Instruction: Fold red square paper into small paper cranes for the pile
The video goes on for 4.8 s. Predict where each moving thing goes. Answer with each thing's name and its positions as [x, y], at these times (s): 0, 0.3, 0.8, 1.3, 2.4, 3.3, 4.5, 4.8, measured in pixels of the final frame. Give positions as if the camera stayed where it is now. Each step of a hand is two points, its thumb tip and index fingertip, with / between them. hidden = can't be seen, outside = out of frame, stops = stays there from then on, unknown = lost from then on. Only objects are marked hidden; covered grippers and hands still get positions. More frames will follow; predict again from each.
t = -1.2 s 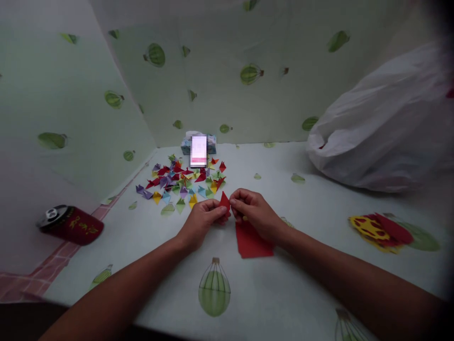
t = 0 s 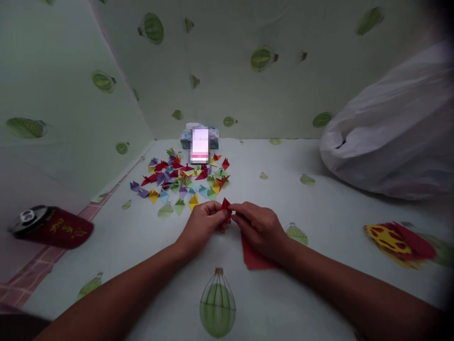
small folded red origami paper: [226, 207] [230, 207] [232, 210] [232, 213] [232, 216] [232, 220] [234, 224] [235, 224]
left hand: [233, 210]/[229, 216] [236, 213]/[233, 220] [232, 205]/[234, 215] [233, 206]/[235, 221] [232, 209]/[230, 217] [235, 212]/[232, 220] [237, 216]/[234, 223] [239, 218]/[234, 222]
right hand: [236, 216]/[226, 212] [236, 211]/[236, 213] [235, 209]/[239, 213] [233, 214]/[235, 215] [234, 208]/[237, 216] stops

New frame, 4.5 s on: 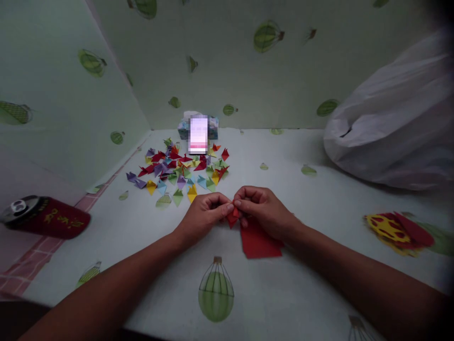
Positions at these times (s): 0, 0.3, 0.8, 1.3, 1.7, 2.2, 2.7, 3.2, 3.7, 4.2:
small folded red origami paper: [233, 214] [234, 214] [234, 215] [228, 215] [229, 204] [230, 204] [229, 205] [231, 201] stops
left hand: [236, 206]/[233, 213] [238, 207]/[233, 212] [239, 211]/[232, 215] [234, 201]/[229, 209] [231, 197]/[231, 205] [231, 198]/[228, 205] [231, 198]/[228, 205] [232, 199]/[229, 201] [232, 196]/[231, 202] [234, 200]/[232, 201]
right hand: [232, 203]/[238, 208] [233, 202]/[239, 207] [233, 196]/[240, 211] [228, 210]/[235, 218] [231, 201]/[238, 210] [232, 198]/[238, 209] [232, 201]/[237, 212] [235, 201]/[234, 199] [236, 200]/[237, 203] [233, 199]/[237, 203]

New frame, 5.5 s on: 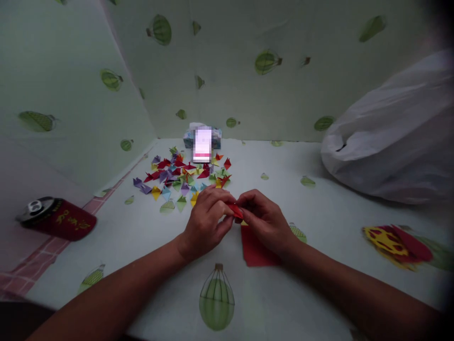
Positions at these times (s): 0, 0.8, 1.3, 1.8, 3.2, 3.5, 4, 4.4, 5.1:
left hand: [231, 212]/[234, 217] [235, 215]/[233, 214] [237, 215]/[232, 213] [235, 213]/[234, 213] [234, 208]/[232, 207] [233, 209]/[226, 205] [234, 209]/[226, 205] [233, 211]/[227, 206] [233, 211]/[231, 199]

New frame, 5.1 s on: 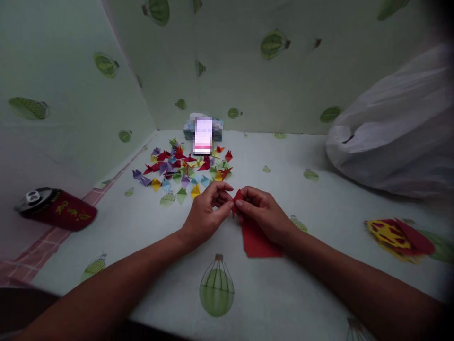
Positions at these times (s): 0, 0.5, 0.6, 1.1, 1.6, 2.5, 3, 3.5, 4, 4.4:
small folded red origami paper: [237, 200] [236, 210] [234, 200] [231, 197] [235, 200] stops
left hand: [234, 203]/[232, 191] [241, 205]/[233, 210] [236, 199]/[229, 204] [235, 196]/[229, 198] [237, 199]/[234, 200] [238, 201]/[235, 200] [237, 205]/[236, 205] [231, 202]/[232, 205] [229, 203]/[231, 207] [228, 202]/[229, 207]
right hand: [235, 201]/[239, 206] [236, 197]/[240, 204] [238, 192]/[239, 205] [230, 209]/[244, 224] [238, 197]/[241, 202] [240, 201]/[237, 207] [243, 201]/[239, 204] [239, 203]/[231, 204] [236, 203]/[233, 206] [238, 205]/[238, 212]

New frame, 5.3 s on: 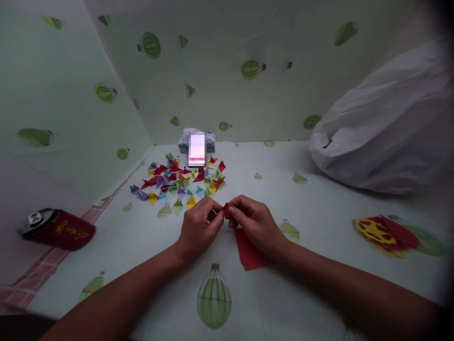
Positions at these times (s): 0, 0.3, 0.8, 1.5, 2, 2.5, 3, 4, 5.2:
left hand: [221, 210]/[221, 216] [221, 210]/[221, 216] [222, 211]/[222, 217] [218, 207]/[220, 210] [220, 207]/[221, 209] [226, 208]/[223, 207] [229, 211]/[222, 209] [228, 209]/[224, 206] [227, 209]/[224, 211]
right hand: [229, 207]/[228, 215] [228, 208]/[228, 217] [229, 210]/[230, 217] [231, 207]/[236, 212] [229, 208]/[237, 212] [230, 212]/[233, 218] [229, 216]/[231, 221] [225, 208]/[230, 214] [226, 210]/[231, 214]

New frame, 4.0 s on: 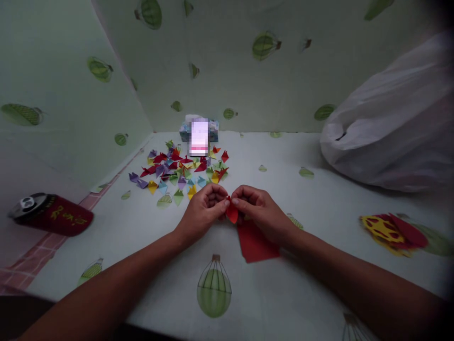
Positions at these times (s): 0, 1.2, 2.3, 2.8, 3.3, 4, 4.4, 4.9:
left hand: [232, 201]/[227, 197] [231, 201]/[227, 203] [231, 201]/[229, 204] stops

